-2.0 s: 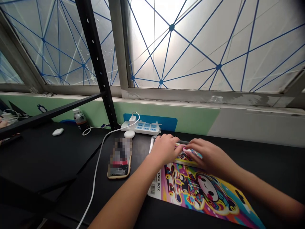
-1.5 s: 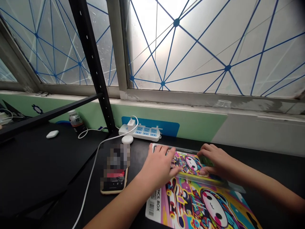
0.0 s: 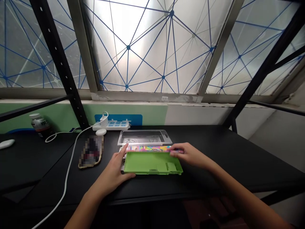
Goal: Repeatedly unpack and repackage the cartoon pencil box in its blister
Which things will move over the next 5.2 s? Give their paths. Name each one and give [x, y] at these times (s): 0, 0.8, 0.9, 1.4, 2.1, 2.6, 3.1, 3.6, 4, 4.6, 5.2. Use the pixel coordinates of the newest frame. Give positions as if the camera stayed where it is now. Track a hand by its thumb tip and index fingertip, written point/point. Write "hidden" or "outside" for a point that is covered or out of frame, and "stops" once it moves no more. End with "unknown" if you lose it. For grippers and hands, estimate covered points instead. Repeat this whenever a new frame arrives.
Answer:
cartoon pencil box with green interior: [152, 161] [150, 159] [150, 159] [148, 156] [147, 159] [149, 158] [150, 158] [145, 128] [145, 134] [145, 133] [140, 136]
colorful cartoon backing card: [150, 149] [150, 149] [150, 149] [150, 149] [150, 149] [150, 149] [150, 149] [150, 149] [150, 149] [151, 155] [156, 163]
left hand: [132, 171]/[126, 144] [132, 162]/[132, 154] [132, 161]/[130, 150] [132, 166]/[125, 144] [126, 162]/[130, 152] [129, 162]/[124, 147] [126, 159]/[124, 146] [134, 133]/[127, 121] [133, 140]/[129, 134] [148, 135]/[145, 130] [142, 137]/[141, 132]
right hand: [169, 156]/[168, 153] [171, 154]/[171, 151] [170, 152]/[171, 149] [139, 154]/[144, 151] [145, 157]/[147, 158] [172, 177]/[171, 151] [173, 167]/[173, 151] [163, 134]/[161, 126] [161, 137]/[158, 130] [157, 144]/[153, 142] [161, 151]/[163, 151]

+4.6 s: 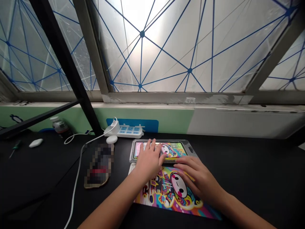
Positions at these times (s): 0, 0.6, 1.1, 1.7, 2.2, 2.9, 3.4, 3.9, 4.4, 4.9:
cartoon pencil box with green interior: [162, 151] [155, 154] [155, 154] [155, 154] [155, 154] [155, 154] [169, 160] [152, 160] hidden hidden
clear plastic blister tray: [163, 151] [163, 151] [163, 151] [163, 151] [163, 151] [163, 151] [169, 163] [149, 162] hidden hidden
colorful cartoon backing card: [171, 188] [178, 200] [207, 190] [206, 165] [212, 166] [221, 164] [211, 170] [192, 167] [172, 162] [173, 165]
left hand: [165, 154]/[161, 144] [157, 156]/[157, 146] [157, 157]/[158, 147] [158, 158]/[158, 148] [156, 160]/[157, 149] [158, 160]/[157, 150] [149, 144]/[154, 143] [137, 142]/[146, 138] [142, 147]/[140, 139] [142, 142]/[140, 139]
right hand: [180, 172]/[173, 166] [185, 183]/[188, 180] [208, 165]/[216, 167] [187, 150]/[188, 150] [192, 151]/[194, 156] [198, 148]/[200, 151] [189, 152]/[192, 155] [178, 159]/[175, 146] [183, 149]/[182, 144] [192, 158]/[193, 151]

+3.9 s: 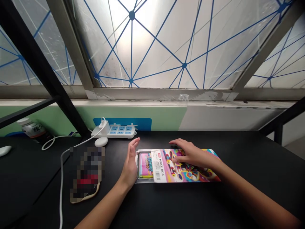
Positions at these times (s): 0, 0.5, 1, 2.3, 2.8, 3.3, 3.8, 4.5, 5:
cartoon pencil box with green interior: [147, 165] hidden hidden [174, 177] [167, 167] [168, 181] [162, 173] [155, 163] [155, 163]
clear plastic blister tray: [144, 167] hidden hidden [173, 178] [165, 166] hidden hidden [160, 154] [160, 154]
colorful cartoon backing card: [186, 165] [164, 163] [169, 165] [181, 194] [169, 154] [175, 170] [169, 166] [203, 169] [269, 201]
left hand: [130, 147]/[139, 140] [135, 150]/[132, 141] [135, 144]/[132, 141] [156, 190]/[157, 161] [159, 183]/[161, 154] [152, 181]/[154, 168] [156, 177]/[148, 150] [162, 172]/[156, 152] [152, 162]/[149, 148]
right hand: [172, 159]/[169, 146] [177, 149]/[175, 143] [185, 157]/[185, 149] [199, 193]/[196, 173] [181, 173]/[178, 150] [183, 180]/[174, 170] [170, 195]/[160, 165] [171, 177]/[162, 157] [223, 179]/[201, 161]

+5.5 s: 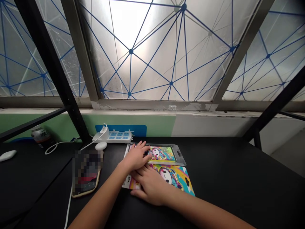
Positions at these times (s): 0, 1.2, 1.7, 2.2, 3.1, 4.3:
cartoon pencil box with green interior: [153, 153] [148, 153] [150, 151] [154, 183] [161, 188] [154, 180]
colorful cartoon backing card: [160, 179] [150, 169] stops
left hand: [152, 156]/[151, 148] [145, 157]/[144, 148] [136, 152]/[137, 145] [135, 198]/[137, 176] [134, 199]/[125, 164] [133, 200]/[127, 167]
right hand: [132, 197]/[129, 172] [162, 157]/[160, 147] [168, 155]/[163, 148] [183, 199]/[172, 189] [187, 171]/[181, 170] [151, 173]/[151, 169]

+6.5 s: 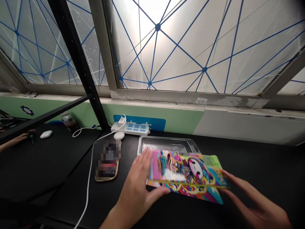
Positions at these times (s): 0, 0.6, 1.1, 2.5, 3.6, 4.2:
cartoon pencil box with green interior: [185, 170] [168, 149] [171, 154] [171, 154] [171, 154] [182, 163]
clear plastic blister tray: [168, 147] [168, 147] [168, 147] [168, 147] [168, 147] [183, 164]
colorful cartoon backing card: [179, 186] [179, 186] [180, 177] [216, 172] [242, 177] [225, 178]
left hand: [163, 184]/[152, 152] [154, 154]/[146, 141] [180, 154]/[169, 140] [172, 155]/[166, 150] [175, 158]/[172, 152] [178, 156]/[177, 149]
right hand: [225, 190]/[224, 172] [192, 157]/[188, 152] [175, 204]/[164, 177] [205, 155]/[203, 153] [215, 156]/[219, 159] [205, 157]/[206, 160]

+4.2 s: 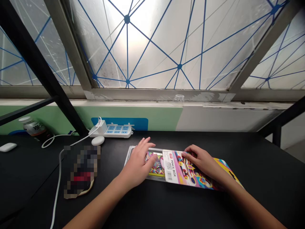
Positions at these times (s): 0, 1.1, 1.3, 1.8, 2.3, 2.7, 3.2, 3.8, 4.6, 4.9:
cartoon pencil box with green interior: [156, 164] hidden hidden hidden [149, 158] [150, 167] [153, 168] [152, 165] [147, 170] hidden
clear plastic blister tray: [156, 165] hidden hidden hidden [148, 161] [151, 170] [154, 171] [152, 166] [147, 172] hidden
colorful cartoon backing card: [200, 170] [162, 164] [163, 164] [161, 165] [152, 159] [155, 174] [158, 175] [157, 148] [152, 156] [152, 160]
left hand: [155, 156]/[155, 148] [121, 146]/[121, 139] [127, 153]/[122, 140] [124, 147]/[120, 140] [109, 144]/[116, 158] [138, 165]/[131, 144] [137, 177]/[140, 151] [135, 164]/[133, 148] [135, 171]/[135, 164] [141, 178]/[142, 156]
right hand: [183, 153]/[185, 155] [158, 151]/[159, 142] [178, 152]/[177, 149] [176, 152]/[179, 149] [177, 161]/[186, 163] [181, 173]/[167, 155] [172, 163]/[171, 146] [175, 166]/[180, 150] [169, 173]/[165, 161] [162, 182]/[156, 161]

